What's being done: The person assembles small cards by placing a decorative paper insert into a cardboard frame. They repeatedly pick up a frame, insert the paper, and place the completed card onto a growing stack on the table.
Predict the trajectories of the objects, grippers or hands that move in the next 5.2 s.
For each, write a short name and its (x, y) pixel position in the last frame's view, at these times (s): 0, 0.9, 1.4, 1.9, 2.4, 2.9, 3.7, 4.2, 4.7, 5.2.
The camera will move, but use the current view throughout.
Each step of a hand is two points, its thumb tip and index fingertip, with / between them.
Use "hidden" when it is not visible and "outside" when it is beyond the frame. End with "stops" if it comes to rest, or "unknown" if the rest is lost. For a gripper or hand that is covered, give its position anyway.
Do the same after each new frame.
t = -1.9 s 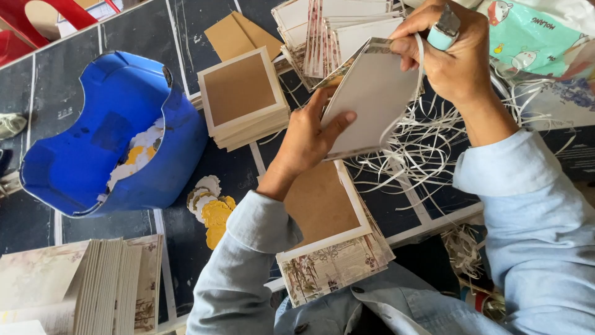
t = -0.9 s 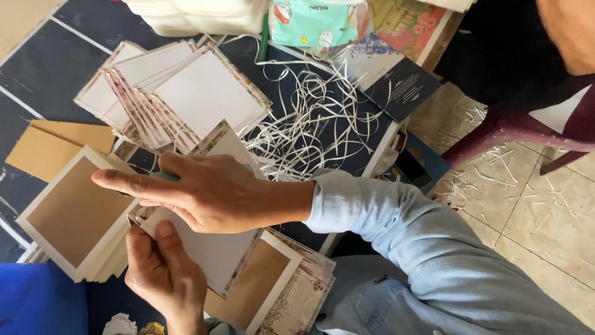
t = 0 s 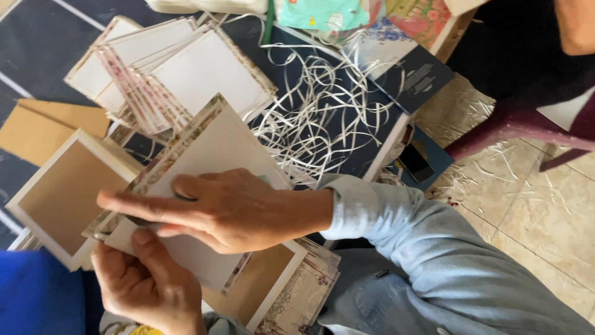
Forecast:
mint-handled craft knife: (163, 207) (277, 96) (315, 59) (321, 116) (308, 163) (308, 232) (295, 234) (291, 232) (288, 232) (290, 239)
floral gatefold card: (195, 191) outside outside (210, 125) (277, 166) (275, 305) (280, 295) (278, 289) stops
white-bordered brown cardboard square: (256, 282) (256, 282) (256, 282) (256, 282) (253, 306) hidden hidden hidden hidden hidden
left hand: (137, 234)/(151, 262) outside outside (215, 267)/(133, 247) (231, 307)/(183, 291) outside outside/(192, 329) outside/(196, 320) (226, 332)/(202, 321) (230, 324)/(204, 316)
right hand: (161, 228)/(126, 200) (291, 131)/(258, 124) (301, 67)/(326, 67) (287, 102)/(298, 111) (306, 164)/(318, 164) (287, 248)/(271, 219) (281, 248)/(265, 229) (279, 247)/(265, 230) (276, 248)/(261, 231) (286, 251)/(258, 232)

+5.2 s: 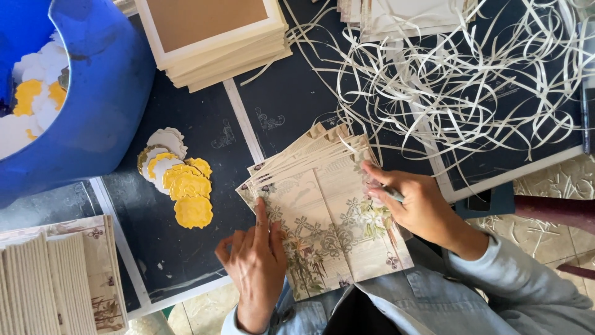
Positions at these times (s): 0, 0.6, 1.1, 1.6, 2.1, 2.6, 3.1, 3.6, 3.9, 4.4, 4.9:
mint-handled craft knife: (391, 193) (483, 98) (577, 9) outside outside outside (480, 156) (557, 53) (582, 20) outside outside
floral gatefold card: (332, 226) (328, 224) (352, 260) stops
floral gatefold card: (414, 14) (414, 14) (414, 14) outside outside outside (422, 209) (383, 175) (281, 137) (180, 105) (466, 30)
white-bordered brown cardboard square: (206, 19) (206, 19) (206, 19) outside (216, 19) (316, 187) (367, 262) stops
thin white backing strip: hidden hidden hidden hidden hidden hidden hidden (355, 161) (417, 78) hidden hidden
left hand: (277, 224)/(259, 202) (310, 232)/(279, 196) (308, 223)/(281, 195) (214, 64)/(219, 56) (271, 88)/(230, 67) (296, 217)/(326, 203) (394, 226)/(359, 173) (333, 194)/(268, 160) (226, 208)/(165, 146) (129, 211)/(34, 170) (331, 223)/(304, 151)
right hand: (374, 199)/(366, 164) (457, 94)/(450, 98) (560, 11)/(571, 12) outside outside outside (445, 175)/(506, 125) (434, 169)/(415, 136) (470, 115)/(435, 83) outside/(586, 4) (567, 77)/(552, 64)

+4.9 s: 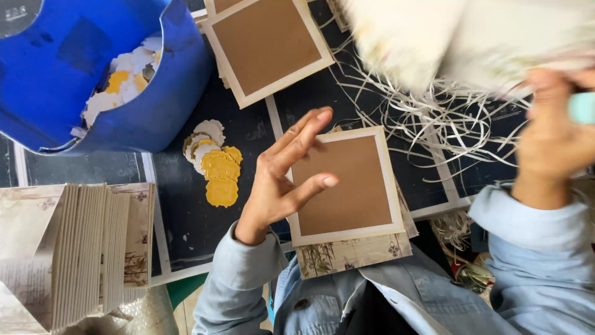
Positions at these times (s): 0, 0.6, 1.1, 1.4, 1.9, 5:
mint-handled craft knife: (583, 107) (492, 187) (415, 199) (411, 197) (405, 194) (533, 7)
floral gatefold card: (456, 42) (369, 171) (343, 210) (342, 209) (342, 214) hidden
white-bordered brown cardboard square: (268, 44) (268, 44) (268, 44) (268, 44) (268, 44) (357, 204)
left hand: (340, 176)/(325, 114) (291, 197)/(272, 173) (290, 211)/(275, 189) (287, 209)/(274, 188) (286, 210)/(273, 188) (351, 196)/(327, 152)
right hand: (544, 86)/(531, 76) (435, 174)/(449, 168) (391, 201)/(390, 165) (388, 201)/(384, 167) (383, 198)/(379, 164) (492, 5)/(508, 10)

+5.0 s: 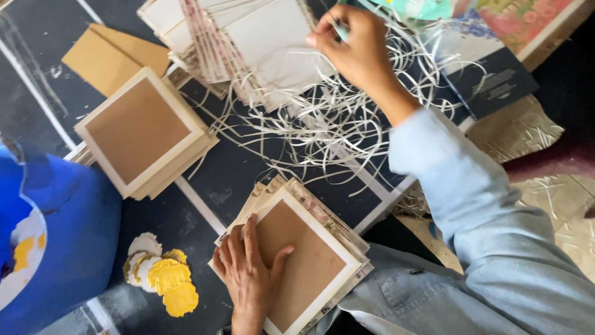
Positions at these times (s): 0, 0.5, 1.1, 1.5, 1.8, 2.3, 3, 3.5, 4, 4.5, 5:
mint-handled craft knife: (340, 30) (328, 18) outside outside outside (272, 11) (258, 124) (329, 87) (375, 63) (406, 46) (338, 246)
floral gatefold card: (277, 47) (277, 47) (272, 12) (169, 67) (190, 139) (162, 158) (222, 204) (227, 255) (129, 269) (15, 323) (137, 306)
floral gatefold card: hidden hidden hidden (290, 10) (244, 48) (247, 45) (218, 111) stops
left hand: (290, 246)/(250, 218) (287, 243)/(249, 217) (214, 132)/(177, 108) (138, 102)/(130, 131) (136, 170)/(142, 186) (104, 200)/(112, 214) (176, 243)/(54, 250) (215, 243)/(179, 222) (121, 305)/(78, 267) outside outside
right hand: (310, 40)/(324, 39) (325, 37)/(337, 30) outside outside (267, 22)/(265, 4) (252, 39)/(258, 22) (240, 154)/(240, 150) (227, 202)/(176, 191) (289, 172)/(249, 171) (377, 58)/(413, 38) (304, 233)/(298, 227)

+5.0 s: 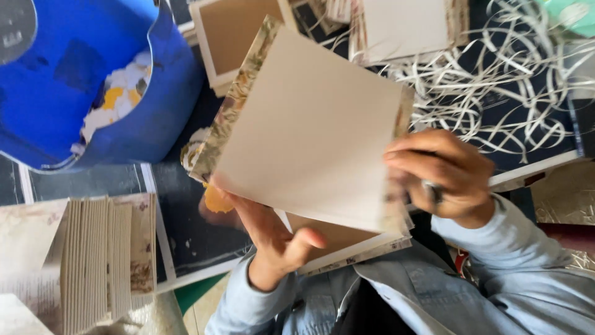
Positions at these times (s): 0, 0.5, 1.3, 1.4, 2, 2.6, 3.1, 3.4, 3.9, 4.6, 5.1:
mint-handled craft knife: (432, 193) (435, 174) (384, 175) (383, 174) (374, 181) outside (461, 56) (453, 116) (420, 131) (369, 154) (442, 148)
floral gatefold card: (307, 130) (338, 190) (326, 199) (328, 200) (330, 204) (358, 257) stops
floral gatefold card: (404, 28) (404, 28) (404, 28) (404, 28) (404, 28) (409, 13) (406, 74) (400, 175) (438, 221) (357, 184) (151, 128)
white-bordered brown cardboard square: (237, 33) (237, 33) (237, 33) (237, 33) (237, 33) (250, 26) (323, 191) (325, 205) stops
left hand: (307, 240)/(203, 197) (284, 202)/(254, 181) (278, 198)/(264, 181) (278, 198)/(263, 182) (283, 197)/(266, 182) (238, 80)/(245, 71) (320, 239)/(318, 230) (353, 200)/(314, 136) (351, 179)/(344, 150) (286, 169)/(285, 133) (109, 182)/(70, 157)
right hand: (398, 171)/(399, 161) (397, 165)/(414, 127) (364, 172)/(357, 153) (364, 172)/(358, 151) (384, 190)/(355, 154) (436, 17)/(464, 2) unknown

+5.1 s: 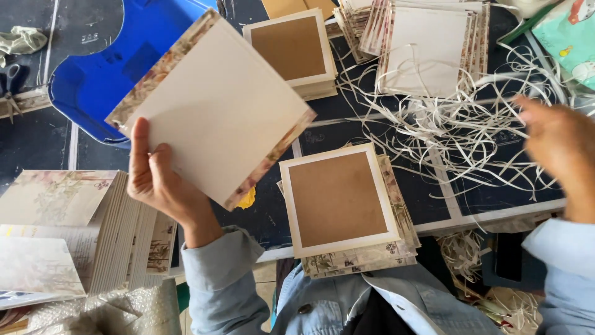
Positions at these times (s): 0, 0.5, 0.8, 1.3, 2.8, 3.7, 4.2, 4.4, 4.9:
mint-handled craft knife: (449, 161) (513, 164) (553, 166) (512, 199) (404, 180) (472, 47) (451, 46) (453, 46) hidden
floral gatefold card: (212, 110) (328, 104) (446, 121) (400, 184) (351, 209) (358, 214) (358, 214) hidden hidden
white-bordered brown cardboard square: (288, 48) (288, 48) (288, 48) (288, 48) (288, 48) (301, 35) (388, 46) (393, 163) (482, 159)
left hand: (166, 151)/(142, 126) (272, 141)/(253, 113) (297, 168)/(283, 130) (310, 194)/(297, 170) (300, 205)/(288, 187) (277, 91)/(284, 81) (321, 154)/(321, 161) (350, 243)/(346, 241) (351, 190)/(340, 167)
right hand: (539, 129)/(520, 92) (400, 161)/(419, 127) (506, 135)/(510, 146) (467, 184)/(471, 177) (387, 183)/(383, 160) (442, 60)/(484, 42) (424, 66)/(479, 41) (423, 68)/(483, 42) (400, 105)/(406, 79)

